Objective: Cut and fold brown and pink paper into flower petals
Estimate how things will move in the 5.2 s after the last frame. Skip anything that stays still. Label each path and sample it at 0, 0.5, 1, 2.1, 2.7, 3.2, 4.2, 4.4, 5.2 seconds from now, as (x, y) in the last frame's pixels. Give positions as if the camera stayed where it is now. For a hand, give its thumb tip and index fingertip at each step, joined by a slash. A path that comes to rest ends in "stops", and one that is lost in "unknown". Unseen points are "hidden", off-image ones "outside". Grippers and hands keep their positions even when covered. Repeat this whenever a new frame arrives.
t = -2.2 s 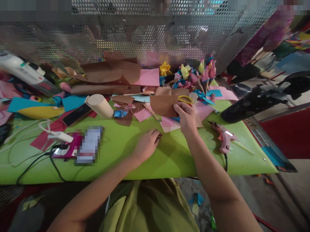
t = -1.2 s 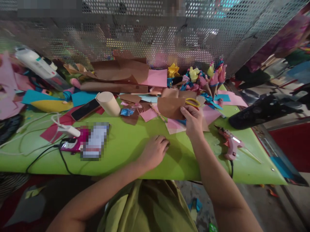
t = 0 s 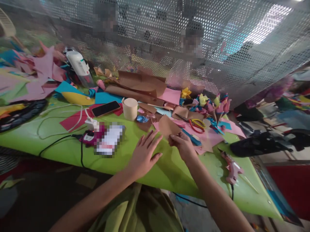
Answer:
small brown paper piece with a rounded corner: (168, 128) (156, 150) (162, 155) stops
yellow pencil: (171, 129) (171, 129) (181, 129) (188, 150) (186, 150) (185, 150) (187, 155) (187, 158) (192, 157)
left hand: (160, 152)/(163, 136) (159, 163)/(162, 150) (154, 163)/(162, 156) (157, 166)/(162, 157) stops
right hand: (170, 135)/(172, 136) (174, 135)/(174, 136) (177, 134)/(172, 130) (178, 147)/(178, 148) (175, 146)/(178, 150) (175, 146)/(177, 149) (176, 153)/(179, 157) (176, 157)/(180, 161) (180, 153)/(182, 157)

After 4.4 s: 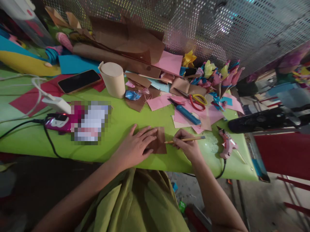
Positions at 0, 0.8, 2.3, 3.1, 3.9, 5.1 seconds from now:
yellow pencil: (185, 140) (191, 139) (184, 143) (187, 148) (179, 131) (185, 143)
right hand: (172, 139)/(176, 142) (177, 135)/(179, 139) (171, 141)/(175, 144) (173, 144)/(176, 148) (168, 128)/(170, 131) (170, 139)/(173, 143)

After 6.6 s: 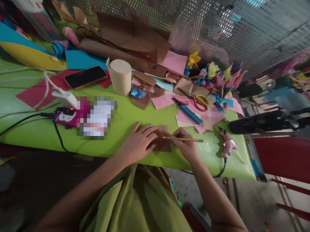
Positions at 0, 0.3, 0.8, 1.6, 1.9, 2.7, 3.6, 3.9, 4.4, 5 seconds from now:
yellow pencil: (183, 139) (183, 149) (182, 130) (178, 130) (178, 131) (179, 152) (176, 132) (176, 137) (175, 151) (174, 132)
left hand: (155, 144)/(157, 139) (154, 144)/(157, 138) (154, 146)/(157, 139) (149, 147)/(153, 141) (149, 147)/(153, 141) (150, 146)/(155, 141) (150, 148)/(153, 142) (150, 147)/(154, 141) (146, 146)/(152, 142) (146, 146)/(150, 144)
right hand: (171, 137)/(174, 140) (170, 147)/(173, 150) (171, 126)/(173, 130) (167, 126)/(168, 130) (167, 128)/(169, 132) (166, 149)/(169, 152) (165, 128)/(167, 131) (164, 134)/(166, 137) (161, 149)/(164, 153) (163, 128)/(166, 131)

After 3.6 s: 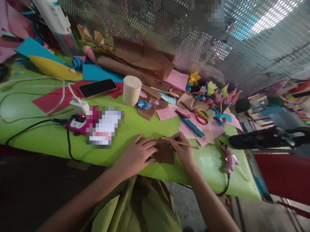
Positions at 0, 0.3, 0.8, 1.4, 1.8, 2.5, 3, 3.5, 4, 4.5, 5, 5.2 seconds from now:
yellow pencil: (180, 143) (180, 148) (180, 163) (179, 144) (178, 147) (178, 164) (177, 148) (177, 149) (187, 151) (184, 155) (174, 152) (179, 153)
left hand: (154, 158)/(157, 152) (154, 157)/(158, 151) (151, 156)/(156, 152) stops
right hand: (169, 138)/(171, 141) (169, 145)/(171, 148) (166, 160)/(169, 164) (168, 139)/(170, 142) (167, 143)/(169, 146) (164, 159)/(167, 163) (167, 143)/(167, 145) (167, 143)/(167, 145) (177, 143)/(177, 145) (171, 146)/(171, 148) (164, 147)/(164, 149) (169, 146)/(169, 148)

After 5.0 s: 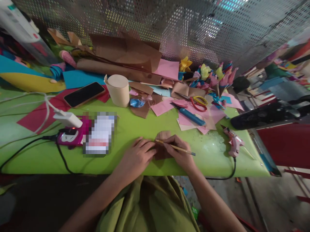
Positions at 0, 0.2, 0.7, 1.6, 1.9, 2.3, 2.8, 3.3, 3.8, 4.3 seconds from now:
yellow pencil: (175, 148) (180, 147) (191, 147) (182, 150) (191, 149) (181, 151) (177, 153) (193, 152) (183, 157) (178, 159)
left hand: (152, 156)/(159, 152) (151, 156)/(159, 151) (154, 155)/(159, 151) (155, 159)/(160, 153) (154, 160)/(159, 153) (154, 161)/(158, 157) (155, 163)/(158, 159) (155, 162)/(160, 155) (154, 164)/(159, 157) (154, 167)/(159, 160)
right hand: (165, 144)/(165, 146) (169, 142)/(170, 144) (179, 139)/(180, 142) (170, 144)/(172, 147) (179, 141)/(180, 145) (169, 148)/(170, 150) (165, 150)/(166, 152) (180, 145)/(182, 148) (171, 153)/(172, 155) (165, 155)/(166, 157)

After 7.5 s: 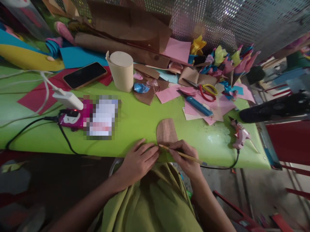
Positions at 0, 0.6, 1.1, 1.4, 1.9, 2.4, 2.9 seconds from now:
yellow pencil: (183, 155) (198, 154) (189, 158) (182, 158) (193, 157) (201, 157) (207, 136)
left hand: (156, 159)/(160, 154) (155, 156)/(162, 152) (155, 157)/(161, 153) (155, 157)/(161, 152) (155, 157)/(162, 152) (155, 156)/(162, 151) (164, 133)/(163, 120)
right hand: (169, 150)/(171, 152) (185, 145)/(185, 148) (177, 152)/(178, 154) (170, 153)/(170, 154) (182, 150)/(181, 152) (189, 149)/(189, 151) (199, 127)/(194, 122)

